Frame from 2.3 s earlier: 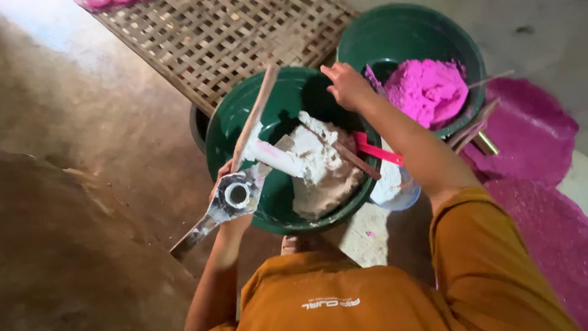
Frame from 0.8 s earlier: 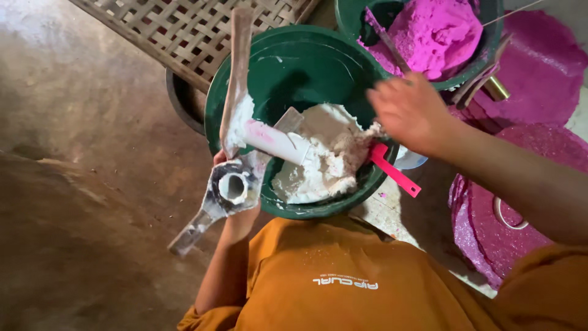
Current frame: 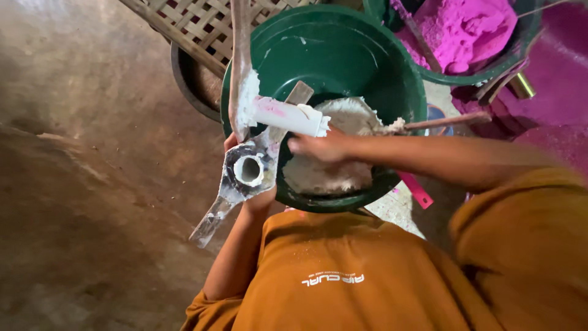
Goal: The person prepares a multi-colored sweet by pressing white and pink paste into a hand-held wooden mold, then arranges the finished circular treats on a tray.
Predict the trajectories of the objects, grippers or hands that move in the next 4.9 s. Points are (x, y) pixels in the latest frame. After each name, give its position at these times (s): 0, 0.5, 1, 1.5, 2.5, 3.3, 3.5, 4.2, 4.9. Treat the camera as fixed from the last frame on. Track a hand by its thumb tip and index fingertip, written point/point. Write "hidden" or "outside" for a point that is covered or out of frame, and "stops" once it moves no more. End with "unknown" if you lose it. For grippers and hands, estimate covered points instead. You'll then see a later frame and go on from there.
press mold with brass barrel: (248, 170) (264, 184) (254, 178) (254, 182) (253, 164) (318, 150) (319, 140) (290, 132) (287, 131)
wooden-handled press plunger: (250, 106) (272, 123) (256, 116) (253, 117) (254, 101) (363, 93) (368, 103) (340, 79) (331, 76)
wooden spatula with white dough: (436, 123) (436, 123) (436, 123) (436, 123) (322, 127) (406, 133) (398, 133) (367, 134) (351, 131)
lump of white dough: (333, 149) (335, 152) (342, 139) (331, 153) (333, 143) stops
left hand: (273, 150)/(246, 131) (282, 158)/(259, 142) (271, 150)/(254, 139) (274, 158)/(253, 143) (279, 145)/(255, 131) (330, 144)/(328, 105) (351, 154)/(350, 123) (313, 144)/(313, 111) (304, 127)/(306, 101)
right hand: (292, 155)/(279, 130) (302, 187)/(283, 174) (274, 178)/(261, 165) (316, 153)/(304, 125) (342, 133)/(327, 129) (434, 147)/(419, 134) (383, 158)/(378, 144) (430, 170)/(423, 156) (420, 162)/(414, 148)

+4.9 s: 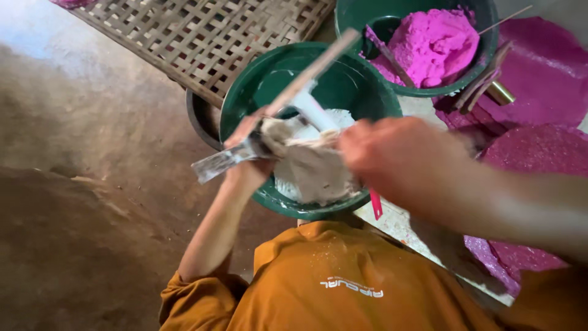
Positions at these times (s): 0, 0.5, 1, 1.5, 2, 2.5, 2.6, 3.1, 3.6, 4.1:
press mold with brass barrel: (262, 143) (274, 144) (241, 111) (250, 96) (368, 182) (530, 253) (563, 257) outside (565, 203) (586, 204)
wooden-handled press plunger: (297, 92) (312, 89) (256, 45) (252, 38) (469, 129) outside outside outside outside outside
wooden spatula with white dough: (323, 141) (343, 142) (305, 144) (310, 144) (294, 159) stops
white plastic ring mold: (531, 215) (531, 215) (531, 215) (531, 215) (531, 215) (531, 215) (531, 215) (523, 197) (555, 189) (555, 189)
left hand: (276, 137)/(278, 115) (292, 145)/(284, 114) (266, 101)/(246, 87) (272, 95)/(244, 70) (370, 207)/(393, 192) (568, 277)/(563, 258) outside (530, 191)/(519, 163) (573, 118)/outside (582, 132)/outside
right hand: (365, 158)/(359, 145) (319, 157)/(314, 144) (318, 166)/(310, 146) (328, 163)/(322, 147) (428, 125)/(460, 67) outside outside outside outside/(586, 252) outside

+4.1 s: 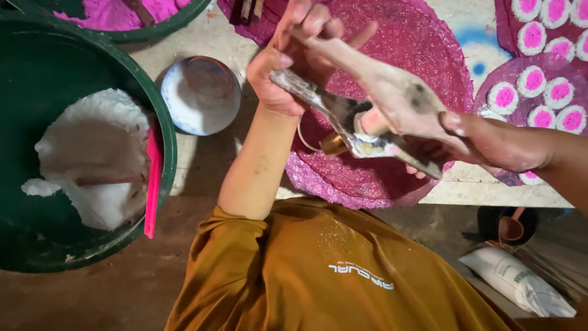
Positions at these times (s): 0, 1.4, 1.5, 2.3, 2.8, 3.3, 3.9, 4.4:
press mold with brass barrel: (347, 131) (349, 124) (392, 118) (440, 98) (324, 68) (316, 61) (347, 67) (470, 80)
wooden-handled press plunger: (402, 101) (387, 110) (442, 106) (499, 102) (350, 44) (347, 43) (377, 57) (516, 74)
white plastic ring mold: (315, 133) (315, 133) (315, 133) (320, 69) (338, 108) stops
left hand: (284, 64)/(298, 25) (264, 57)/(308, 32) (318, 106)/(307, 51) (340, 71)/(321, 9) outside outside (268, 1)/(296, 5) (293, 115)/(273, 91)
right hand: (446, 117)/(406, 136) (438, 123)/(409, 153) (467, 125)/(425, 134) (510, 130)/(442, 118) (389, 51)/(393, 92) (374, 52)/(382, 73) (420, 64)/(415, 99) (524, 123)/(455, 114)

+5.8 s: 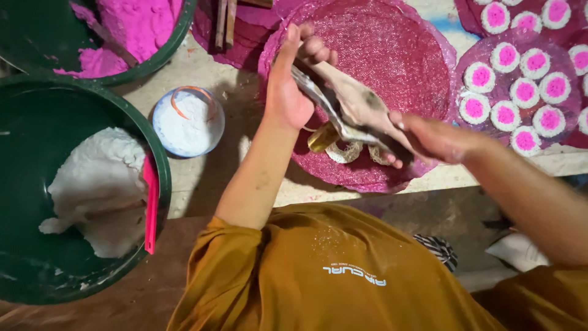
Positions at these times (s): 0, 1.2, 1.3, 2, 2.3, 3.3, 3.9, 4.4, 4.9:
press mold with brass barrel: (340, 124) (317, 116) (329, 110) (442, 125) (446, 133) (258, 255) outside outside outside
wooden-handled press plunger: (360, 103) (329, 95) (344, 87) (471, 112) (473, 121) (434, 295) outside outside outside
wooden spatula with white dough: (106, 211) (106, 211) (106, 211) (106, 211) (106, 211) (106, 211) (110, 227) (110, 216) (114, 227)
white plastic ring mold: (312, 120) (312, 120) (312, 120) (313, 117) (325, 80) (333, 85) stops
left hand: (287, 39)/(307, 33) (255, 43)/(263, 62) (267, 40)/(279, 51) (313, 144)/(298, 88) (348, 119)/(339, 36) (274, 281)/(284, 242) outside outside outside
right hand: (399, 111)/(391, 148) (355, 93)/(371, 122) (379, 85)/(392, 119) (478, 167)/(432, 157) (459, 174)/(436, 165) (506, 307)/(494, 271) (116, 252)/(115, 217) (84, 234)/(110, 229) (100, 247)/(81, 247)

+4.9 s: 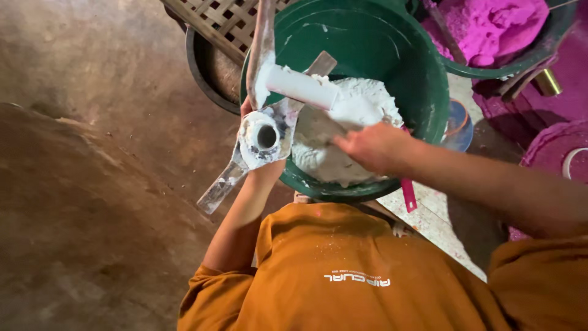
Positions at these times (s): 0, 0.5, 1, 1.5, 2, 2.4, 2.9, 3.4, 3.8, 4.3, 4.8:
press mold with brass barrel: (264, 138) (288, 122) (337, 134) (315, 81) (321, 68) (345, 110) (309, 120) (293, 120) (294, 101) (296, 80) (264, 34)
wooden-handled press plunger: (268, 75) (309, 57) (386, 94) (345, 14) (337, 4) (395, 61) (363, 66) (334, 64) (325, 47) (316, 4) outside
wooden spatula with white dough: (338, 141) (428, 163) (366, 139) (363, 129) (360, 126) (365, 110) (383, 118) (379, 124) (370, 119) (372, 118) (348, 129)
left hand: (293, 117)/(265, 92) (306, 102)/(287, 73) (353, 146)/(359, 99) (338, 72)/(321, 42) (341, 71)/(330, 34) (363, 121)/(363, 69) (339, 128)/(335, 87) (322, 127)/(322, 87) (329, 110)/(317, 71) (326, 82)/(313, 55) (296, 41)/(281, 28)
right hand: (360, 148)/(339, 137) (461, 178)/(431, 162) (407, 163)/(395, 151) (389, 156)/(385, 131) (390, 152)/(385, 129) (398, 130)/(397, 118) (459, 132)/(441, 125) (444, 146)/(436, 136) (422, 145)/(410, 126) (396, 141)/(384, 116) (374, 154)/(361, 123)

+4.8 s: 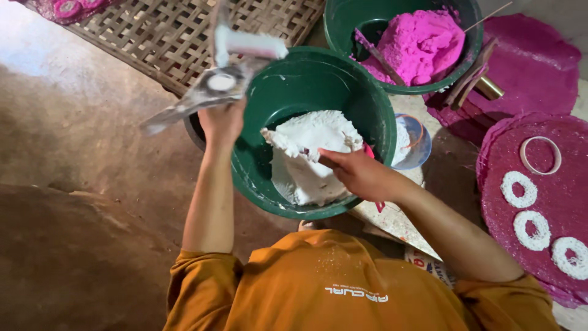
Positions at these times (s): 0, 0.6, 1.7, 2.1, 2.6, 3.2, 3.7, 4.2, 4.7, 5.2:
press mold with brass barrel: (219, 85) (418, 186) outside outside outside (572, 152) (574, 143) (572, 163) outside outside
wooden-handled press plunger: (228, 41) outside outside outside outside outside outside outside outside outside
wooden spatula with white dough: (311, 154) hidden (368, 148) stops
white plastic ring mold: (540, 155) (540, 155) (540, 155) (536, 159) (561, 162) (561, 162) (561, 162) (561, 162) (563, 158) (573, 141)
round pink mesh tray: (540, 204) (540, 204) (566, 192) outside stops
left hand: (246, 87)/(234, 79) (434, 223)/(455, 193) (480, 145)/(468, 129) (494, 186)/(523, 162) (578, 93)/outside (543, 75)/(557, 78) (541, 77)/(560, 85) (538, 90)/(553, 96) (529, 189)/(567, 137) (554, 161)/(573, 113)
right hand: (334, 172)/(318, 147) outside outside outside outside/(587, 227) outside outside outside outside outside

